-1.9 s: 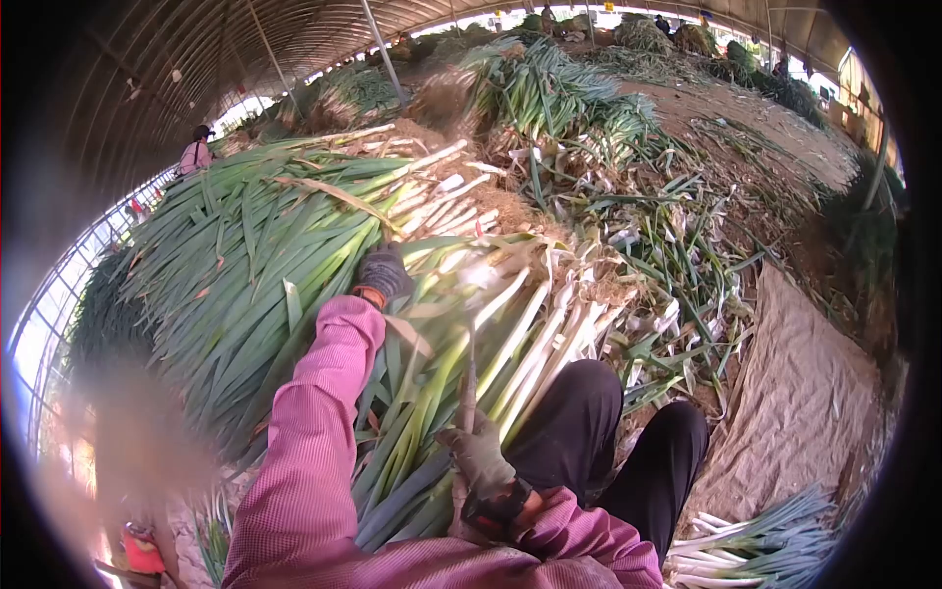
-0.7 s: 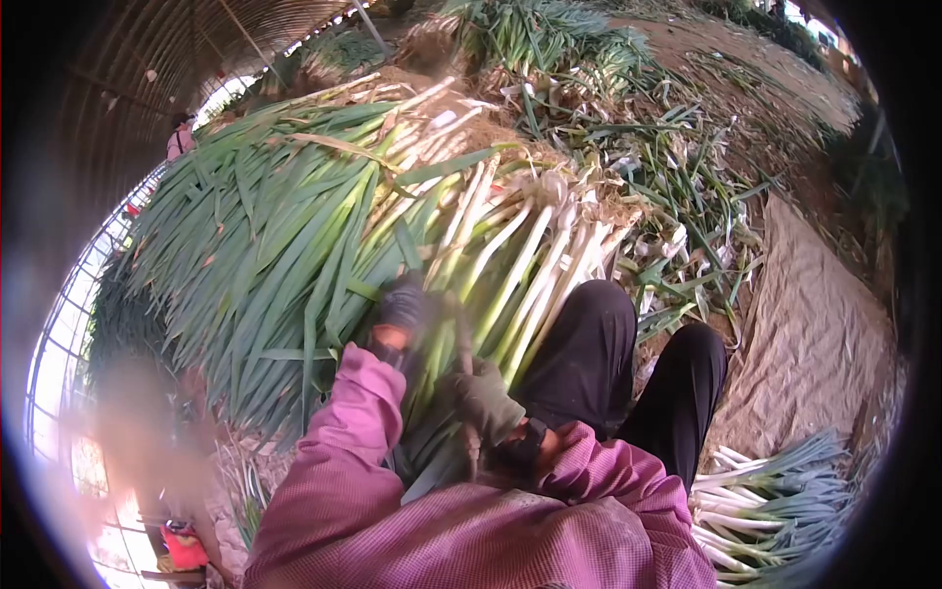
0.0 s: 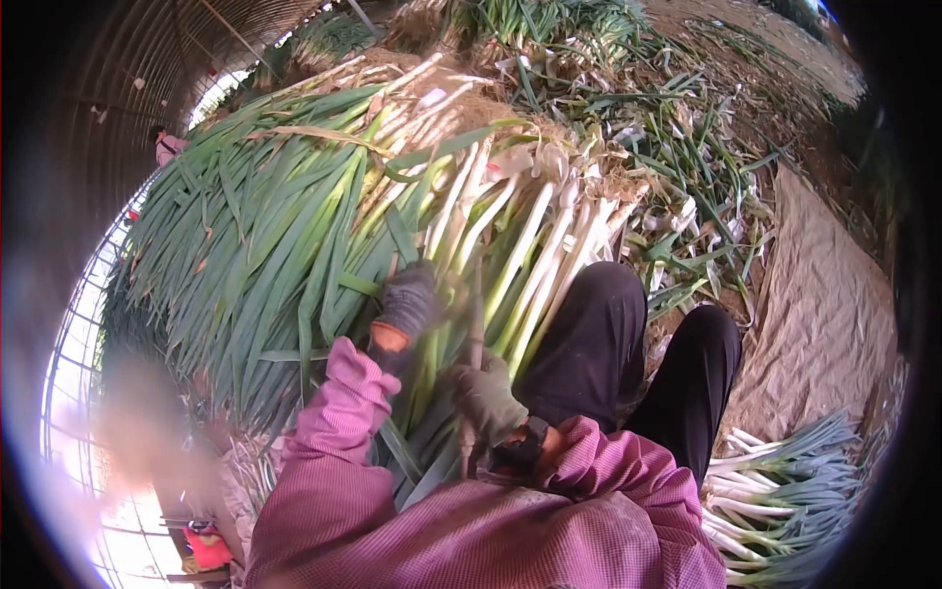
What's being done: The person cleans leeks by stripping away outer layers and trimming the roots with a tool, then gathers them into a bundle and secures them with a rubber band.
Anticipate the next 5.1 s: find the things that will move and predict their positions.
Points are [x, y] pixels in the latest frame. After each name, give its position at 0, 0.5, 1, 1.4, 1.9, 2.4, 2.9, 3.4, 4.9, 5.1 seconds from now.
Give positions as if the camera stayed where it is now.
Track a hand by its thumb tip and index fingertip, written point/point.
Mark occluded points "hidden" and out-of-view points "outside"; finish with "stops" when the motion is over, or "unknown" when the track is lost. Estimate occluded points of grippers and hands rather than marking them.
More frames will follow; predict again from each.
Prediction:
air nozzle tool with hose: [475, 342] [470, 343] [472, 310] [478, 308] [476, 308] [471, 278] [481, 289] [540, 301] [459, 306] [452, 315]
leek with loose outer leaf: [446, 250] [446, 265] [452, 266] [453, 259] [447, 275] [448, 283] [444, 290] [511, 283] [544, 280] [544, 280]
slender leek: [434, 243] [434, 243] [434, 243] [434, 243] [434, 243] [434, 243] [434, 243] [434, 243] [435, 272] [434, 277]
left hand: [442, 294]/[429, 275] [423, 339]/[426, 319] [427, 315]/[422, 316] [442, 262]/[432, 250] [442, 334]/[442, 319] [435, 352]/[448, 343] [439, 343]/[441, 338] [495, 362]/[506, 346] [437, 331]/[427, 319] [432, 342]/[423, 329]
right hand: [446, 372]/[452, 365] [445, 375]/[452, 365] [443, 337]/[451, 329] [456, 336]/[458, 330] [457, 343]/[455, 333] [444, 307]/[453, 300] [453, 319]/[458, 316] [502, 336]/[505, 320] [426, 336]/[446, 319] [422, 348]/[434, 336]

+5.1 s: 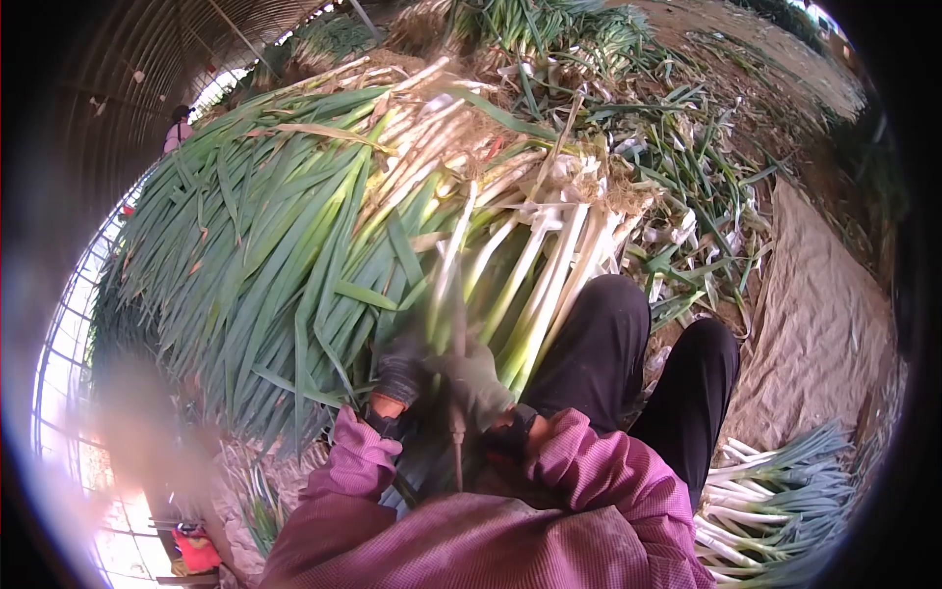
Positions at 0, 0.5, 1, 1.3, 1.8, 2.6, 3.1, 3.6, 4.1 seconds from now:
air nozzle tool with hose: [458, 327] [453, 312] [463, 284] [459, 280] [462, 274] [482, 255] [486, 275] [490, 297] [490, 297]
slender leek: [440, 287] [436, 289] [435, 281] [435, 285] [435, 278] [425, 252] [534, 335] [311, 200] [243, 278]
left hand: [434, 353]/[424, 339] [422, 358]/[424, 343] [425, 348]/[426, 333] [419, 349]/[422, 331] [413, 351]/[417, 341] [410, 319]/[415, 319] [491, 401]/[494, 385] [311, 290]/[323, 282] [63, 261]/[104, 190]
right hand: [427, 360]/[438, 347] [426, 341]/[438, 333] [434, 314]/[464, 279] [436, 310]/[445, 306] [435, 301]/[448, 298] [455, 284]/[461, 284] [623, 162]/[609, 173] [763, 229]/[767, 221] [340, 445]/[307, 385]

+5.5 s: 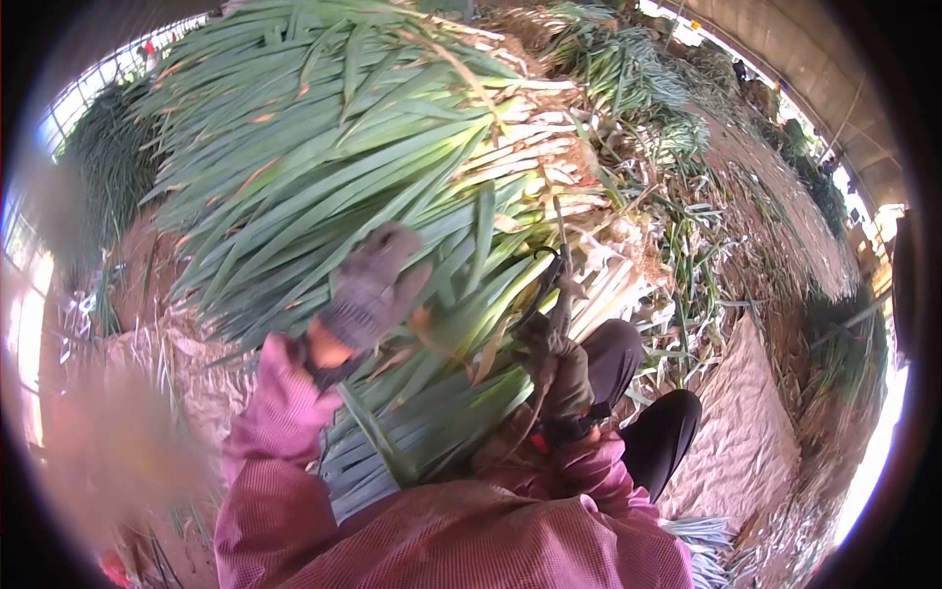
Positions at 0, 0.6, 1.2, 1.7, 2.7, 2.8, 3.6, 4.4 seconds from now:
air nozzle tool with hose: [561, 309] [558, 303] [497, 342] [514, 335] [521, 310] [519, 307] [623, 331] [569, 321]
thick leek with roots: hidden [496, 201] [486, 229] [482, 239] [457, 297] [457, 298] [565, 286] [581, 304]
left hand: [421, 268]/[416, 243] [509, 225]/[484, 198] [477, 260]/[472, 240] [473, 277]/[468, 267] [433, 377]/[425, 339] [431, 376]/[425, 343] [529, 346]/[528, 331] [526, 225]/[521, 214]
right hand: [549, 340]/[533, 329] [539, 331]/[522, 306] [465, 382]/[467, 363] [473, 373]/[476, 357] [488, 340]/[490, 335] [489, 337]/[490, 331] [573, 347]/[579, 339] [527, 352]/[528, 344]

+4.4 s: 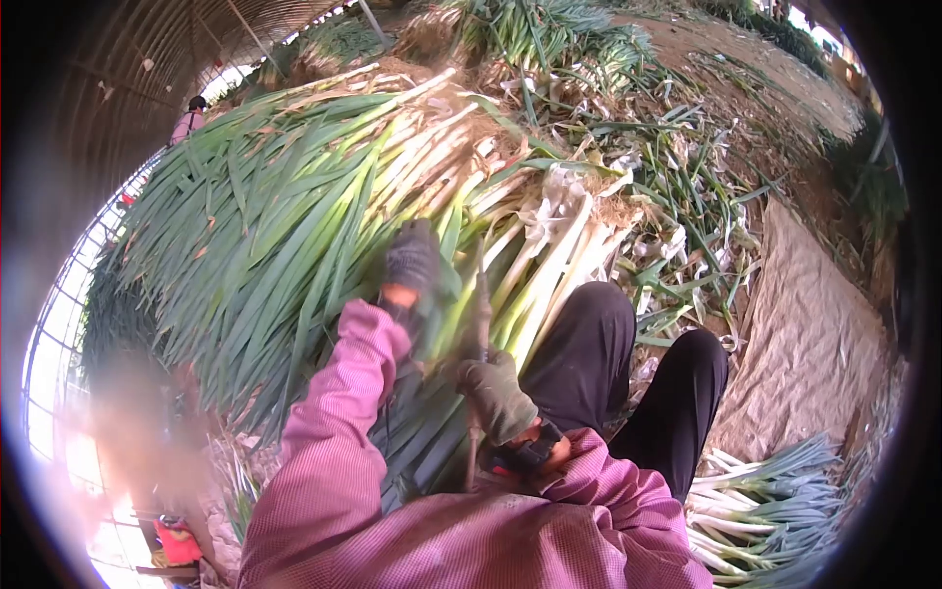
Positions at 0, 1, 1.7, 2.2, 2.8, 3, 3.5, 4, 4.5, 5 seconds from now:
air nozzle tool with hose: [480, 324] [488, 323] [486, 313] [486, 328] [467, 341] [455, 336] [474, 266] [451, 353] [466, 336] [461, 324]
loose green leek leaf: hidden [451, 224] [635, 135] hidden hidden hidden hidden hidden hidden hidden
leek with papery skin: hidden hidden [501, 202] [478, 235] [451, 287] [441, 299] [445, 295] [436, 252] [431, 313] [425, 321]
left hand: [435, 238]/[428, 229] [461, 193]/[463, 204] [509, 40]/[540, 58] [465, 258]/[455, 249] [413, 363]/[406, 349] [411, 378]/[405, 358] [407, 379]/[402, 362] [427, 275]/[420, 262] [420, 358]/[406, 348] [396, 377]/[388, 365]
right hand: [445, 371]/[451, 360] [453, 366]/[458, 355] [467, 353]/[467, 351] [452, 368]/[456, 354] [432, 382]/[437, 373] [426, 377]/[431, 368] [451, 287]/[449, 294] [430, 400]/[438, 382] [435, 378]/[440, 368] [432, 365]/[440, 361]

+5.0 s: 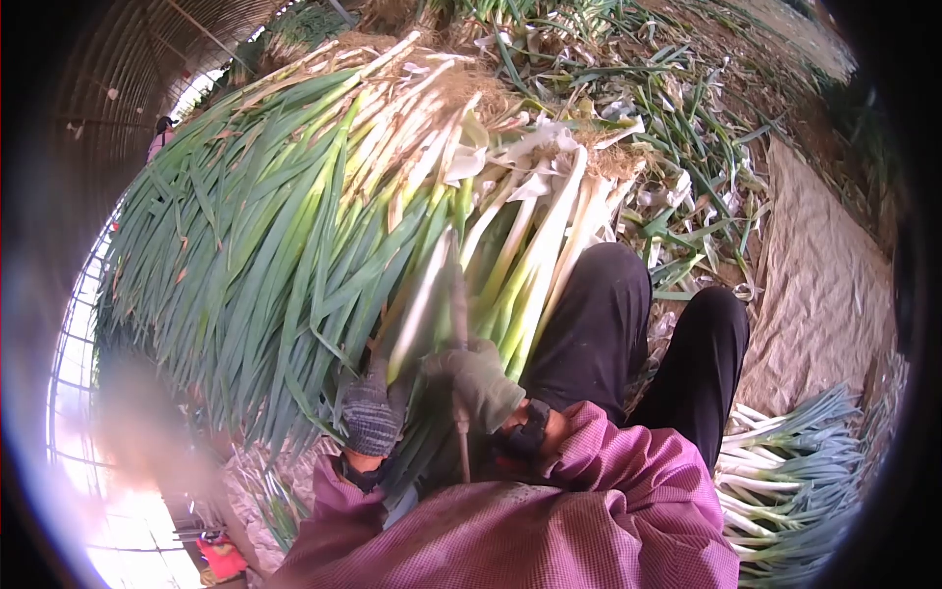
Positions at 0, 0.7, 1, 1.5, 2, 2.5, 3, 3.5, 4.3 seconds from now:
air nozzle tool with hose: [458, 312] [457, 338] [457, 333] [466, 326] [538, 285] [463, 299] [445, 332] [430, 344] [417, 321]
leek with papery skin: [415, 317] [407, 340] [410, 364] [402, 346] [512, 260] [521, 273] stops
leek with brownish skin: hidden hidden hidden hidden hidden [402, 218] [399, 260] [396, 302] [403, 303]
left hand: [396, 377]/[386, 364] [393, 397]/[379, 387] [395, 417]/[383, 414] [393, 418]/[387, 410] [473, 293]/[473, 281] [443, 247]/[429, 241] [405, 324]/[399, 314] [394, 395]/[375, 374] [393, 398]/[394, 391]
right hand: [431, 363]/[440, 356] [432, 389]/[440, 382] [430, 377]/[441, 372] [440, 379]/[446, 371] [493, 336]/[496, 324] [437, 348]/[448, 348] [418, 384]/[421, 373] [404, 399]/[410, 395] [386, 362]/[401, 363]

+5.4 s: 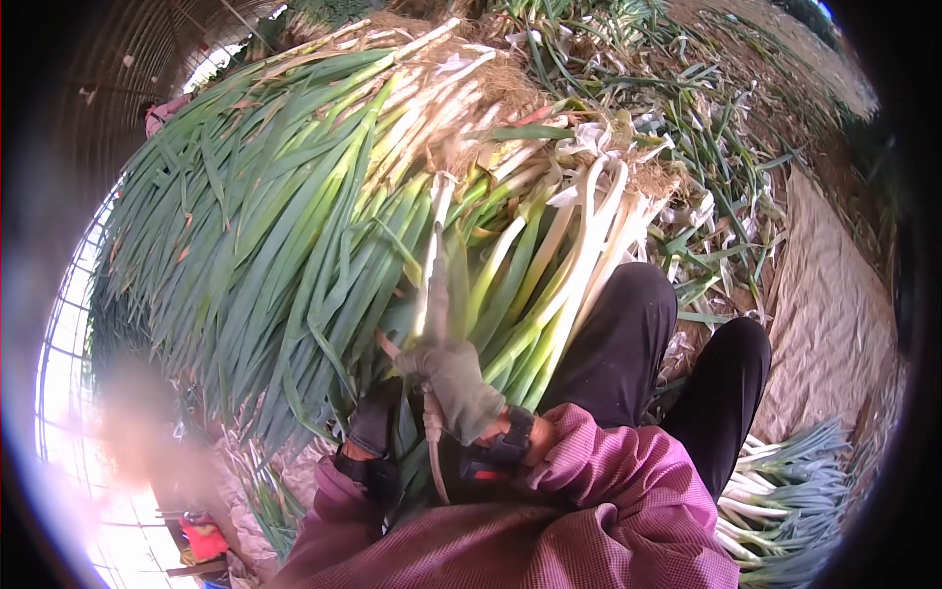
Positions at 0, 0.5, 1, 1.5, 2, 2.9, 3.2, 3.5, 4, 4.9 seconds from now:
air nozzle tool with hose: [437, 309] [437, 358] [458, 339] [450, 300] [537, 304] [497, 335] [507, 341] [483, 334] [471, 340] [479, 326]
leek with brownish skin: [424, 294] [427, 248] [435, 289] [433, 308] [539, 268] [573, 264] stops
leek with long green leaves: hidden hidden hidden hidden hidden [433, 194] [470, 212] [453, 217] [451, 224] [442, 289]
left hand: [412, 388]/[423, 384] [405, 308]/[412, 311] [415, 359]/[408, 334] [412, 428]/[406, 398] [464, 395]/[476, 383] [418, 239]/[418, 234] [466, 268]/[461, 255] [439, 250]/[434, 245] [450, 247]/[433, 239] [444, 347]/[447, 316]
right hand: [402, 355]/[411, 354] [403, 405]/[412, 391] [420, 401]/[426, 384] [413, 350]/[424, 350] [473, 372]/[484, 351] [454, 391]/[464, 382] [459, 392]/[466, 381] [447, 381]/[452, 380] [443, 389]/[445, 387] [445, 382]/[450, 375]

